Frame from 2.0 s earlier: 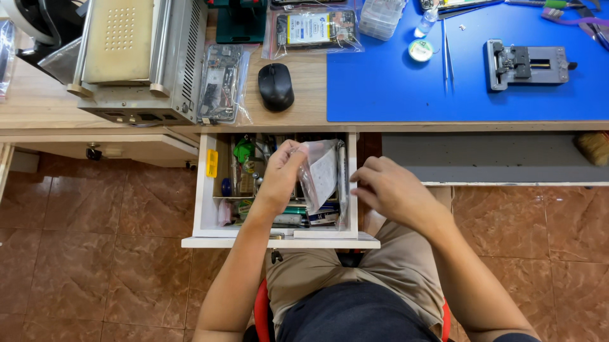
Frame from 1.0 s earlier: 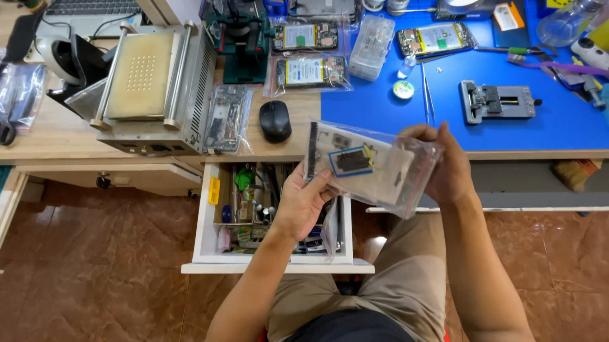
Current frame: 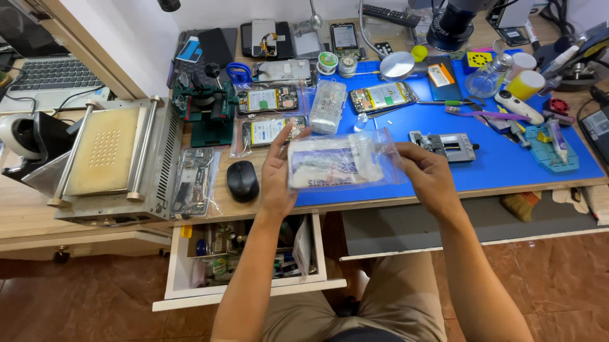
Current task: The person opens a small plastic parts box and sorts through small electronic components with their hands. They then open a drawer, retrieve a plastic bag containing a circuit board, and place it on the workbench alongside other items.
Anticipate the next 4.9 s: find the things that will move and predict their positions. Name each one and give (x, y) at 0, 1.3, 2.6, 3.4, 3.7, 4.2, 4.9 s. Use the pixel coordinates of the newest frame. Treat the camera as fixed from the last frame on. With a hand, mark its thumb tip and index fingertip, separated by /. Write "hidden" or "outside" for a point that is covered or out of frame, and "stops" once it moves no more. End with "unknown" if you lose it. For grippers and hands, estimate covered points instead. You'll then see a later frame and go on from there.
large clear zip bag: (341, 161) (392, 144) (386, 143) (381, 144) (382, 144) (379, 149) (389, 148)
blue-bordered spare parts pouch sheet: hidden (382, 151) (374, 153) (371, 153) (374, 151) (381, 154) (406, 143)
left hand: (300, 151)/(291, 123) (356, 132)/(356, 133) (327, 131)/(338, 129) (322, 131)/(331, 129) (321, 132)/(331, 131) (363, 135)/(356, 139) (363, 143)/(369, 142)
right hand: (396, 157)/(382, 151) (419, 129)/(417, 134) (419, 139)/(418, 128) (421, 142)/(409, 139) (407, 143)/(409, 130) (407, 138)/(406, 145) (435, 113)/(430, 118)

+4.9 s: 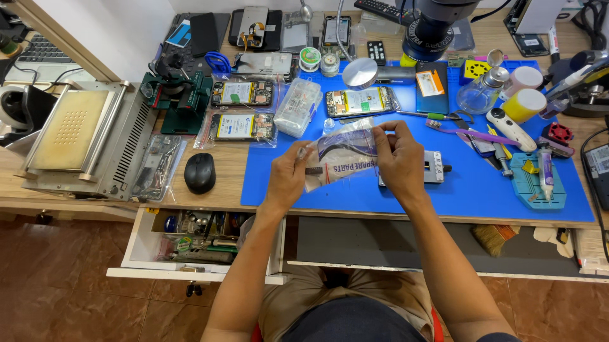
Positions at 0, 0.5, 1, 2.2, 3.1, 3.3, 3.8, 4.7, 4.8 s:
large clear zip bag: (324, 160) (310, 152) (295, 149) (282, 163) stops
blue-bordered spare parts pouch sheet: (346, 156) (340, 150) (353, 138) (377, 138) (366, 134) (365, 136) (360, 134) (367, 141) (383, 145)
left hand: (306, 150)/(315, 150) (281, 142)/(292, 146) (273, 145)/(282, 150) (331, 129)/(344, 131) (320, 133)/(331, 139) (319, 134)/(329, 140) (304, 134)/(313, 136) (330, 149)/(339, 152) (370, 174)/(376, 172)
right hand: (378, 129)/(375, 132) (356, 153)/(368, 128) (376, 137)/(378, 130) (409, 155)/(409, 157) (395, 137)/(392, 124) (394, 137)/(392, 124) (393, 137)/(391, 124) (399, 129)/(390, 127) (415, 121)/(388, 123)

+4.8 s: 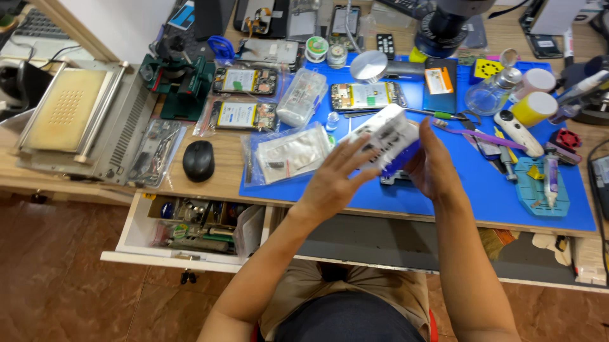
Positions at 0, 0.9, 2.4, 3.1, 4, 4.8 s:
large clear zip bag: (285, 155) (293, 142) (310, 146) (303, 147) (284, 165) (268, 168)
blue-bordered spare parts pouch sheet: (388, 143) (352, 167) stops
hand-labeled bag of component strips: hidden hidden (330, 143) (341, 129) (352, 126) (370, 119)
left hand: (372, 171)/(378, 169) (302, 171)/(298, 117) (326, 167)/(324, 115) (315, 163)/(308, 107) (308, 168)/(318, 139) (326, 134)/(325, 136)
right hand: (422, 119)/(394, 119) (374, 130)/(367, 115) (344, 141)/(355, 136) (386, 117)/(371, 122) (389, 110)/(389, 111) (409, 110)/(410, 109)

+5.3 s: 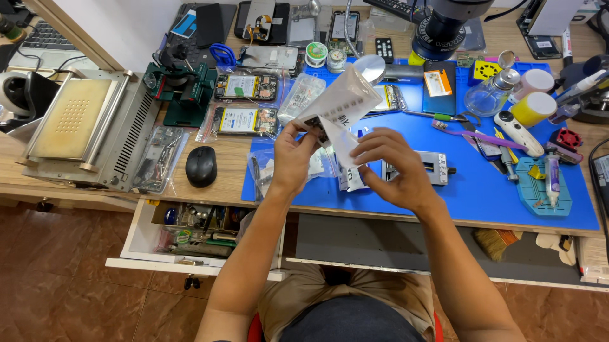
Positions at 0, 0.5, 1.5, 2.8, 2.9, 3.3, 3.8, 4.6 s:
hand-labeled bag of component strips: (343, 105) (328, 109) (295, 140) (363, 119) (365, 117) (379, 121) (392, 124) (407, 130)
white translucent plastic packet: (341, 143) (334, 150) (306, 156) stops
left hand: (317, 128)/(317, 127) (304, 123)/(321, 110) (286, 142)/(291, 130) (347, 120)/(342, 109) (348, 117)/(341, 104) (344, 120)/(324, 99) (386, 131)/(392, 130) (403, 129)/(394, 139)
right hand: (356, 166)/(353, 166) (347, 169)/(349, 170) (343, 143)/(332, 157) (400, 116)/(399, 112) (401, 114)/(400, 120) (410, 115)/(415, 117) (399, 138)/(403, 126) (418, 125)/(415, 128)

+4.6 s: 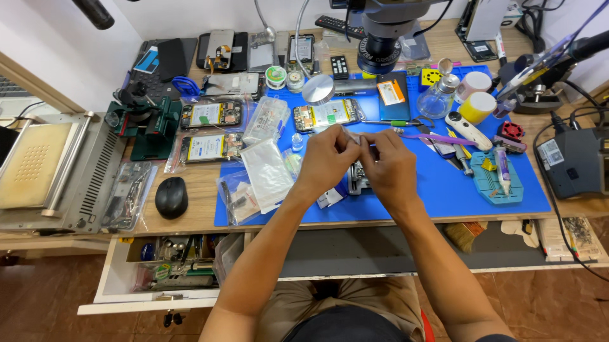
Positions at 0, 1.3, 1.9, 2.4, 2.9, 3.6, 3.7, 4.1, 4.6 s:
blue-bordered spare parts pouch sheet: (331, 196) (331, 196) (331, 196) (331, 196) (331, 196) (331, 196) (331, 196) (331, 196) (331, 170)
hand-labeled bag of component strips: (357, 142) (340, 139) (344, 148) (318, 145) (314, 135) (358, 132) (345, 142) (340, 136) (382, 133)
small strip of components: hidden (346, 145) (366, 150) (369, 136) (378, 153) stops
left hand: (353, 141)/(347, 151) (325, 138)/(323, 133) (338, 149)/(332, 141) (294, 130)/(294, 133) (292, 139)/(287, 133) (289, 154)/(284, 134) (280, 153)/(280, 135) (285, 162)/(285, 136) (312, 183)/(312, 177)
right hand: (365, 136)/(363, 139) (374, 153)/(371, 147) (356, 162)/(362, 164) (384, 138)/(385, 131) (396, 127)/(397, 122) (377, 130)/(385, 116) (359, 144)/(375, 116) (359, 142)/(372, 126) (405, 142)/(417, 126)

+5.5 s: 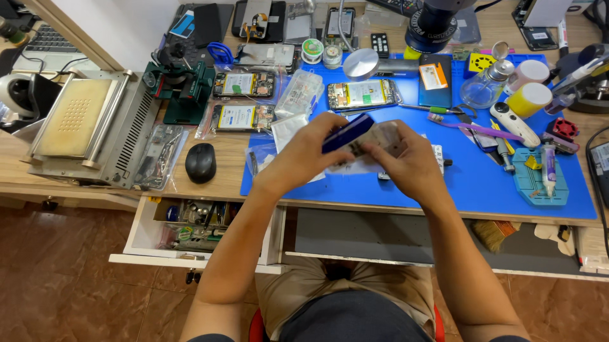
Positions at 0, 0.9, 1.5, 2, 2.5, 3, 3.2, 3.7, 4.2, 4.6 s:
large clear zip bag: (260, 161) (260, 161) (263, 166) (287, 155) (277, 149) (277, 153) (281, 151) (295, 144) (293, 144) (300, 144)
blue-bordered spare parts pouch sheet: (347, 136) (351, 121) (354, 127) (393, 115) (356, 124) (338, 124) (345, 131) (326, 125) (369, 118) (355, 125)
hand-labeled bag of component strips: (366, 152) (343, 132) (361, 131) (390, 104) (346, 115) (361, 108) (367, 120) (347, 108) (396, 102) (373, 103)
white translucent plastic packet: (290, 136) (301, 129) (361, 107) (410, 90) (377, 96) (369, 89) (375, 98) (355, 84) (402, 77) (382, 80)
left hand: (352, 157)/(349, 124) (291, 123)/(303, 120) (337, 162)/(327, 131) (327, 168)/(309, 119) (325, 150)/(293, 96) (336, 156)/(320, 104) (331, 165)/(328, 103) (348, 160)/(315, 93) (331, 159)/(308, 91) (350, 167)/(317, 96)
right hand: (365, 144)/(373, 132) (369, 123)/(377, 121) (343, 129)/(352, 136) (393, 113)/(392, 113) (353, 124)/(372, 152) (336, 114)/(354, 124) (342, 123)/(362, 134) (326, 165)/(328, 131) (363, 122)/(374, 104) (349, 123)/(358, 118)

